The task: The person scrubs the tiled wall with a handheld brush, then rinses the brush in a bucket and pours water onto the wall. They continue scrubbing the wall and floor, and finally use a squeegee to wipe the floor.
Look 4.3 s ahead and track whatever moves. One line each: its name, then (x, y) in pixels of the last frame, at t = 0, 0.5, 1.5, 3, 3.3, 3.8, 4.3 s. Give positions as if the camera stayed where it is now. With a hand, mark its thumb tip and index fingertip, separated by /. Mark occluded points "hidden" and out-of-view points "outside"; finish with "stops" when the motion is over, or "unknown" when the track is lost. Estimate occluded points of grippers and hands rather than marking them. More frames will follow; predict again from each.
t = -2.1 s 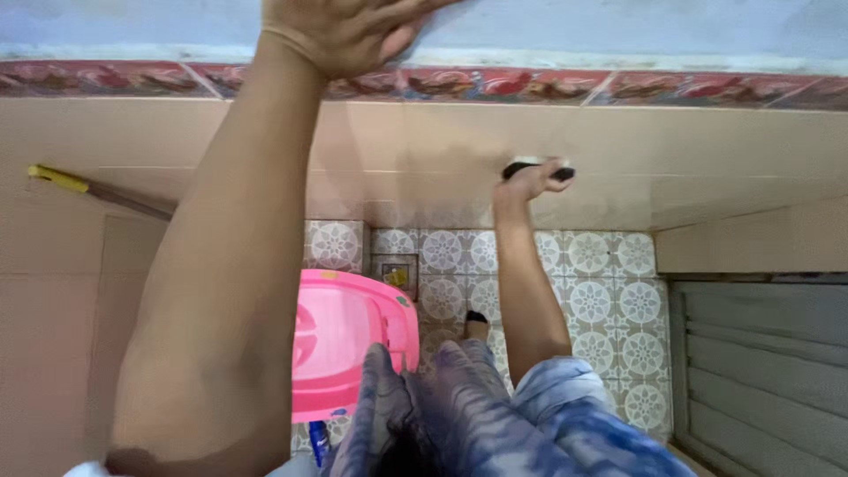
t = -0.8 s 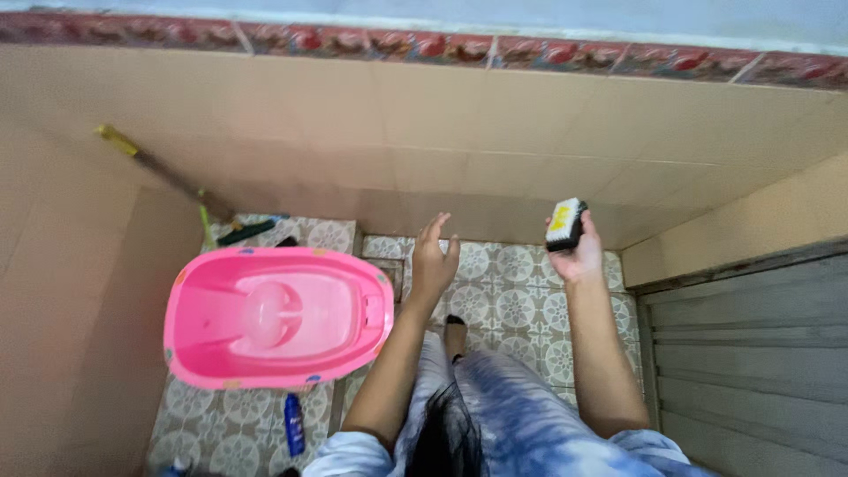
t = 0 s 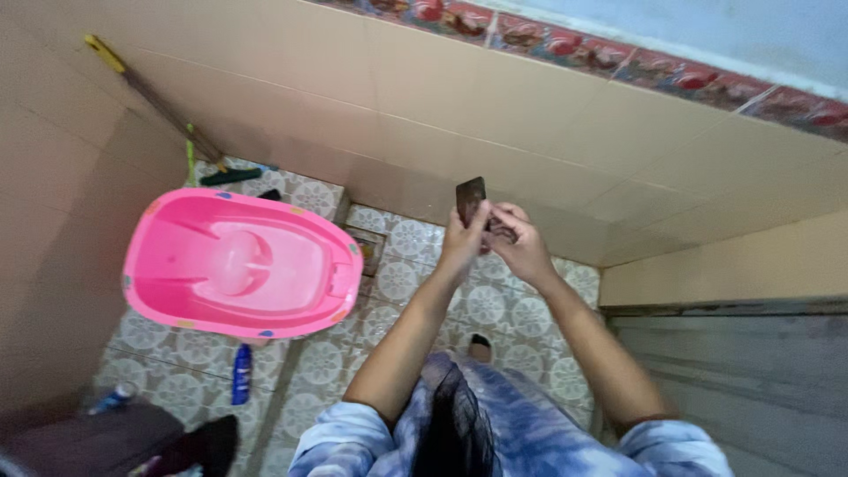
black scrub brush with white and yellow bristles: (473, 205) (524, 164) (480, 94) (486, 127) (519, 103) (471, 113) (535, 171)
left hand: (484, 204)/(477, 207) (529, 157)/(523, 161) (501, 97)/(472, 90) (507, 125)/(482, 121) (529, 114)/(499, 102) (494, 111)/(452, 114) (529, 155)/(514, 151)
right hand: (486, 236)/(486, 205) (643, 69)/(641, 60) (663, 62)/(655, 56) (657, 65)/(652, 56) (657, 65)/(653, 55) (658, 63)/(653, 53) (627, 148)/(632, 136)

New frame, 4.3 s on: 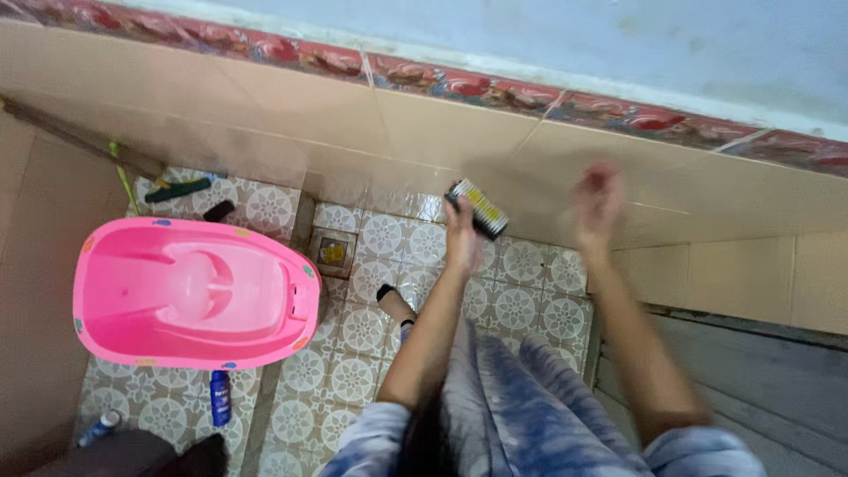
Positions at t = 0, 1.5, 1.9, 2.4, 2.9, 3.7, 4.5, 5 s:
black scrub brush with white and yellow bristles: (477, 209) (576, 151) (630, 162) (540, 129) (543, 153) (598, 177) (790, 187) outside
left hand: (464, 196)/(454, 181) (561, 91)/(602, 63) (565, 94)/(608, 66) (570, 85)/(608, 42) (569, 87)/(610, 48) (564, 95)/(610, 54) (653, 134)/(717, 120) (780, 132)/outside
right hand: (582, 186)/(587, 171) (560, 157)/(601, 151) (601, 163)/(631, 160) (519, 152)/(515, 146) (528, 167)/(519, 159) (586, 184)/(596, 175) (771, 181)/(817, 196) (824, 185)/outside

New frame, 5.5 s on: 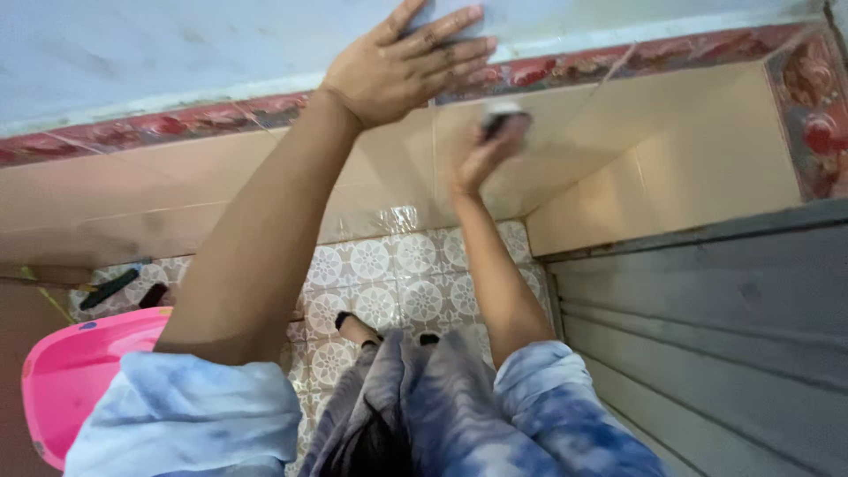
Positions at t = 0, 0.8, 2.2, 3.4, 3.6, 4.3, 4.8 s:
black scrub brush with white and yellow bristles: (502, 121) (490, 168) (422, 177) (641, 111) (626, 109) (569, 156) (642, 126)
left hand: (438, 82)/(492, 56) (439, 82)/(479, 59) (444, 71)/(485, 45) (491, 192)/(509, 172) (500, 193)/(516, 171) (493, 188)/(505, 171) (489, 190)/(500, 173)
right hand: (499, 124)/(535, 117) (501, 157)/(521, 169) (434, 163)/(437, 171) (651, 109)/(683, 113) (634, 104)/(671, 114) (597, 139)/(601, 158) (652, 117)/(651, 135)

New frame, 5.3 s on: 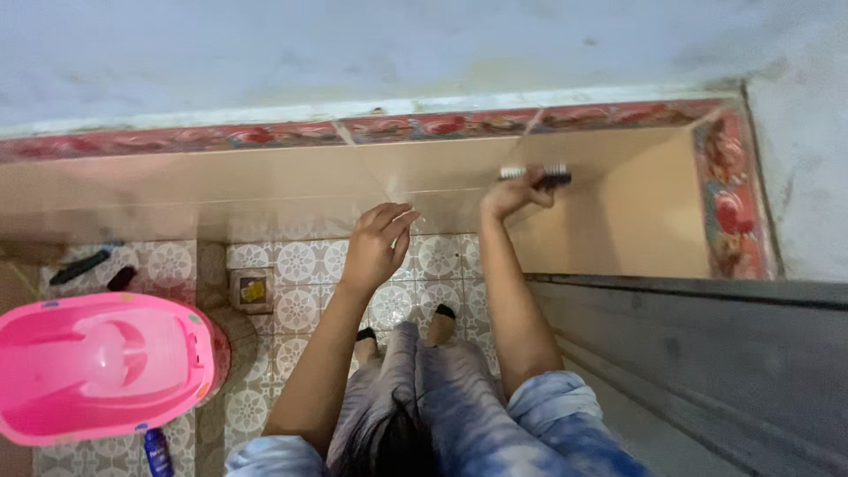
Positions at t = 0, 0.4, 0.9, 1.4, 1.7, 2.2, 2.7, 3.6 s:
black scrub brush with white and yellow bristles: (535, 176) (463, 184) (351, 187) (234, 284) (181, 291) outside (64, 202) (73, 207)
left hand: (405, 229)/(414, 214) (350, 256)/(354, 241) (265, 333)/(261, 318) outside outside (41, 367)/(15, 357) (57, 307)/(40, 297) (49, 307)/(35, 298)
right hand: (538, 169)/(543, 181) (478, 172)/(472, 190) (368, 168)/(345, 180) (227, 268)/(220, 270) (158, 289)/(160, 269) outside (78, 207)/(59, 210) (93, 215)/(75, 217)

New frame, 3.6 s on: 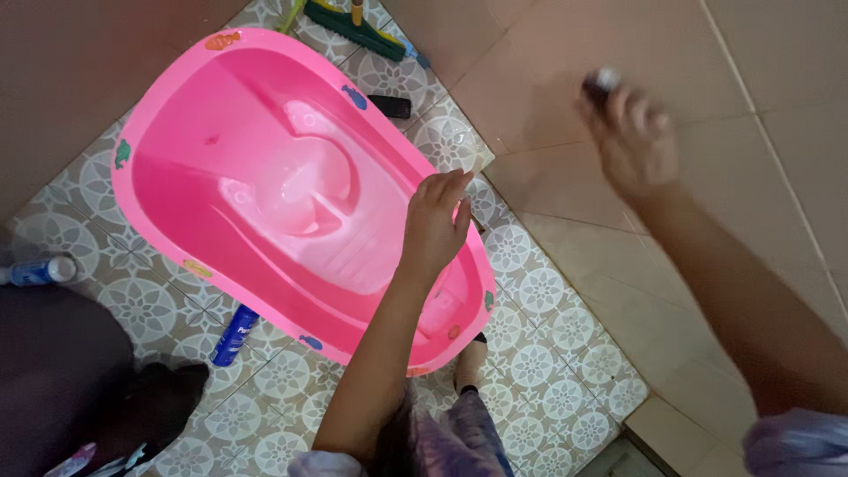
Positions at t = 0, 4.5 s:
left hand: (464, 200)/(468, 172) (411, 139)/(398, 100)
right hand: (611, 132)/(587, 103) (434, 53)/(418, 28)

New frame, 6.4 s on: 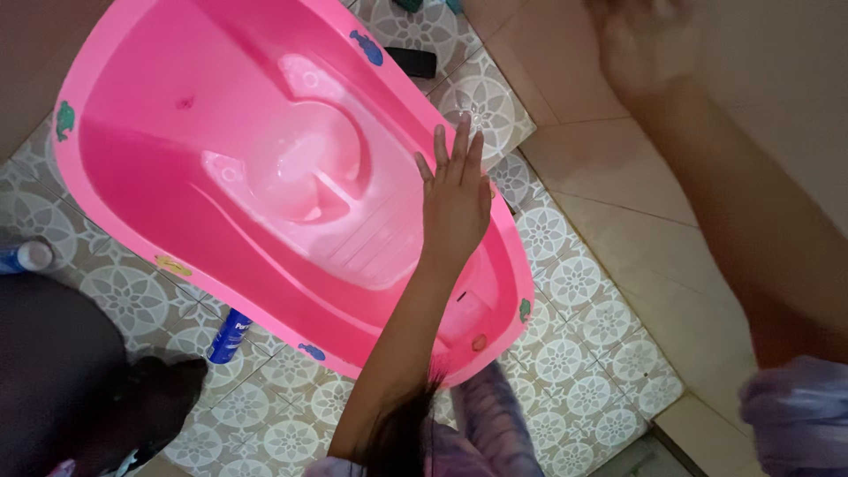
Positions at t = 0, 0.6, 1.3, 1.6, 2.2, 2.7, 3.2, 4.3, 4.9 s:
black scrub brush with white and yellow bristles: hidden hidden hidden (574, 149) (649, 183) (678, 233) (727, 255) outside outside
left hand: (484, 179)/(475, 135) (487, 155)/(474, 112) (481, 162)/(472, 116) (485, 166)/(482, 122) (520, 195)/(529, 150) (545, 223)/(563, 179) (597, 264)/(616, 225) (714, 352)/(763, 316) (713, 351)/(772, 314)
right hand: (613, 31)/(604, 9) (525, 55)/(516, 32) (505, 75)/(502, 62) (571, 161)/(560, 138) (641, 192)/(623, 165) (666, 237)/(652, 209) (715, 267)/(699, 243) (841, 354)/(828, 325) outside/(842, 349)

